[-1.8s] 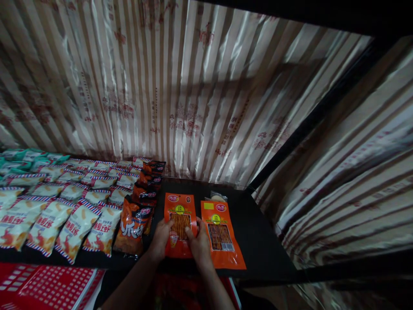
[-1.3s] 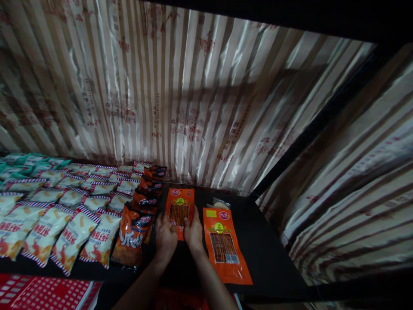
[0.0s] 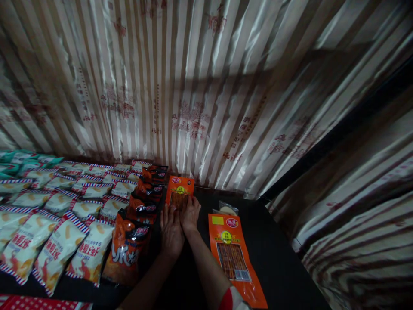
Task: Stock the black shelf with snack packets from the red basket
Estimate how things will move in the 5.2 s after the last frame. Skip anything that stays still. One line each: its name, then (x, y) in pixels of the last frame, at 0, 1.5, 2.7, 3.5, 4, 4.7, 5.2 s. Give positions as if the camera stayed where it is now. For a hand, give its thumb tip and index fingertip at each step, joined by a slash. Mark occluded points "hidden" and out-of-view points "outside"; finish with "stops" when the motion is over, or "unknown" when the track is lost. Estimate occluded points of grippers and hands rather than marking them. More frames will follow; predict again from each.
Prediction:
left hand: (176, 223)/(178, 211) outside/(192, 307) outside outside outside outside outside
right hand: (186, 205)/(187, 197) outside/(178, 292) outside outside outside outside outside

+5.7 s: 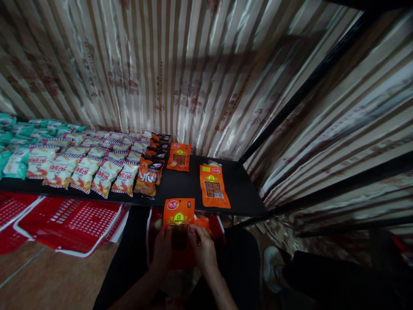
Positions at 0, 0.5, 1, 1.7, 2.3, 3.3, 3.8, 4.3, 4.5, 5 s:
orange spicy strip snack packet: (179, 232) (180, 228) (180, 215) (182, 198) (180, 179) (181, 161) (181, 158) stops
left hand: (170, 225)/(175, 225) (173, 222)/(174, 219) (171, 215)/(171, 209) (172, 199)/(168, 190) (176, 184)/(173, 176) (181, 166)/(179, 162) stops
right hand: (191, 232)/(188, 227) (192, 228)/(191, 233) (193, 217)/(190, 215) (192, 206)/(192, 196) (192, 184)/(192, 177) (191, 167)/(189, 164) (191, 164)/(188, 162) (191, 164)/(188, 163) stops

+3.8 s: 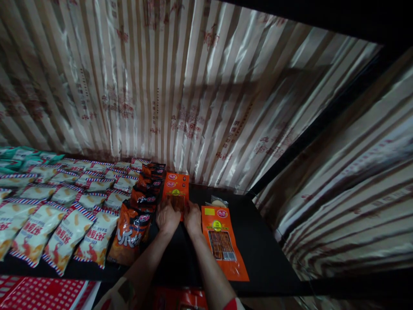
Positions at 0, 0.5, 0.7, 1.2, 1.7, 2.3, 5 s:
left hand: (174, 208)/(170, 200) (175, 209)/(171, 198) (175, 210)/(172, 199) (175, 210)/(172, 199) (175, 209)/(173, 199) (174, 208)/(173, 198) outside
right hand: (188, 206)/(184, 202) (187, 206)/(184, 203) (187, 206)/(184, 202) (184, 208)/(186, 203) (183, 207)/(185, 201) (183, 208)/(185, 200) outside

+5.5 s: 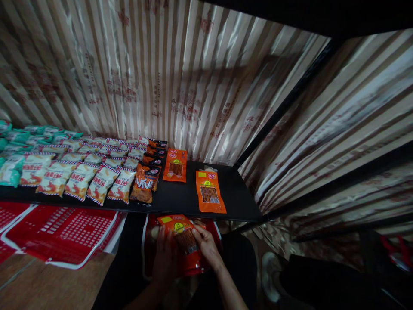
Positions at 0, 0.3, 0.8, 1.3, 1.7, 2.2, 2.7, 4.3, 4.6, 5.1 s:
orange spicy strip snack packet: (185, 240) (187, 236) (190, 233) (186, 227) (177, 219) (176, 225) (177, 222) (178, 177) (177, 174) (177, 172)
left hand: (171, 247)/(169, 230) (174, 240)/(175, 224) (178, 230)/(183, 217) (183, 226)/(182, 217) (179, 227)/(176, 219) (169, 220)/(174, 222) (169, 206)/(173, 208) (175, 175)/(174, 173) (175, 173)/(173, 169) (177, 171)/(174, 167)
right hand: (193, 230)/(186, 226) (197, 226)/(190, 222) (200, 222)/(195, 216) (186, 225)/(185, 218) (173, 233)/(173, 221) (173, 232)/(174, 221) (185, 225)/(184, 222) (187, 178)/(184, 175) (187, 175)/(184, 172) (185, 172)/(182, 170)

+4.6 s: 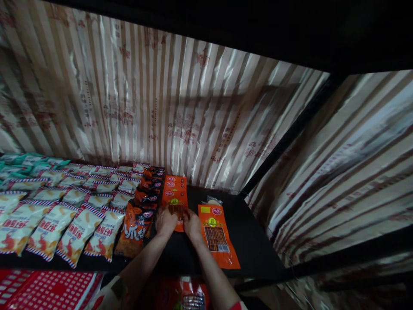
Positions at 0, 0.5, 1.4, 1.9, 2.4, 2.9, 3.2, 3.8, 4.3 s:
left hand: (172, 212)/(170, 205) (174, 208)/(170, 203) (178, 210)/(178, 201) (177, 210)/(178, 202) (179, 211)/(179, 202) (181, 233)/(187, 228) (186, 271)/(193, 261) outside outside
right hand: (186, 213)/(183, 208) (184, 208)/(181, 205) (183, 209)/(181, 203) (182, 212)/(182, 208) (184, 215)/(183, 207) (187, 238)/(181, 229) (191, 275)/(182, 270) outside/(182, 286) outside/(181, 286)

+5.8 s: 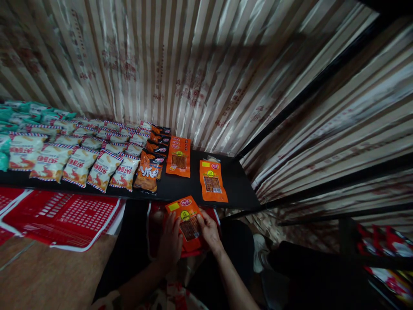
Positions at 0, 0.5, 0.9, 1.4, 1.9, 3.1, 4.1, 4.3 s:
orange spicy strip snack packet: (188, 225) (191, 223) (191, 223) (187, 217) (179, 216) (184, 205) (181, 179) (181, 177)
left hand: (178, 235)/(181, 219) (181, 225)/(183, 211) (186, 223)/(187, 209) (187, 224)/(186, 212) (177, 217)/(178, 214) (178, 199)/(177, 196) (178, 180)/(176, 173) (178, 177)/(176, 171)
right hand: (198, 215)/(193, 215) (202, 214)/(197, 211) (201, 216)/(195, 212) (186, 223)/(182, 214) (176, 228)/(172, 213) unknown

